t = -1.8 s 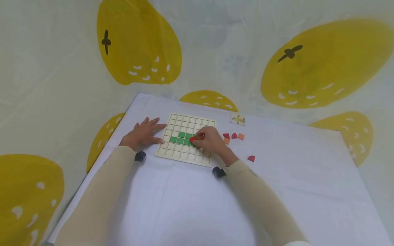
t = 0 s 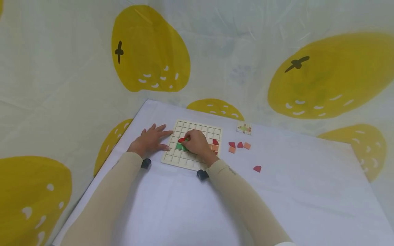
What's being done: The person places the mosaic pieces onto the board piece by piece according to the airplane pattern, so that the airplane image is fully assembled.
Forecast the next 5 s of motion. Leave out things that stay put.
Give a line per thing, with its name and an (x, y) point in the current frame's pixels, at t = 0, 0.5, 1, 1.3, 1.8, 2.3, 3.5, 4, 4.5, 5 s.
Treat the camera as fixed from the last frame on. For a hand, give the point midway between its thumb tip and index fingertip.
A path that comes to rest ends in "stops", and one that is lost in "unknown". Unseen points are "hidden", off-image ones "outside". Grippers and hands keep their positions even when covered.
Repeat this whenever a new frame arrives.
red quarter-circle mosaic piece: (257, 169) (257, 169) (257, 169) (257, 169) (258, 168) (258, 167) (245, 163) (232, 158) (222, 155) (213, 153)
right hand: (187, 141) (186, 141) (187, 140) (191, 142) (225, 150) (261, 166) (251, 165) (238, 160) (227, 157) (218, 155)

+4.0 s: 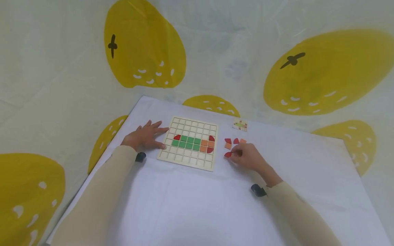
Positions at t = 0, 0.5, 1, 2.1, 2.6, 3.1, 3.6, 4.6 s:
red quarter-circle mosaic piece: (228, 154) (217, 151) (208, 149) (188, 147) (180, 145) (173, 144) (169, 142) (168, 142)
right hand: (234, 157) (223, 153) (213, 152) (194, 149) (186, 148) (178, 146) (175, 143) (173, 143)

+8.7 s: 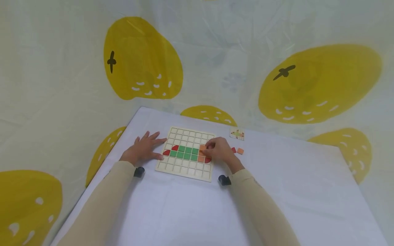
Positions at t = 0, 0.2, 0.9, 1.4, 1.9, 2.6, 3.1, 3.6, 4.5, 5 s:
orange square mosaic piece: (203, 148) (201, 148) (195, 147) (192, 146) stops
right hand: (207, 151) (205, 150) (199, 148) (197, 147) (195, 146) (194, 146) (194, 146) (198, 146) (239, 150) (239, 151)

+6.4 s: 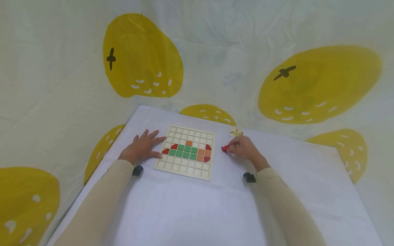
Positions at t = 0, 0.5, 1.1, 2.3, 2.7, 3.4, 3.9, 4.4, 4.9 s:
red quarter-circle mosaic piece: (226, 147) (219, 146) (212, 145) (198, 140) (194, 138) stops
right hand: (232, 148) (224, 147) (217, 145) (203, 141) (199, 139) (195, 138) (193, 140) (202, 138) (237, 146)

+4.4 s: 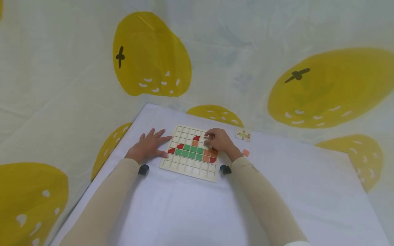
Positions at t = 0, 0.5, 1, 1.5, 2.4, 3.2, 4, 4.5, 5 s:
orange square mosaic piece: (246, 152) (246, 153) (246, 153) (243, 156) (233, 159) (220, 161) (212, 163) (205, 164) (198, 164)
right hand: (208, 140) (243, 149) (253, 156) (249, 159) (238, 161) (225, 163) (216, 165) (209, 166) (203, 166)

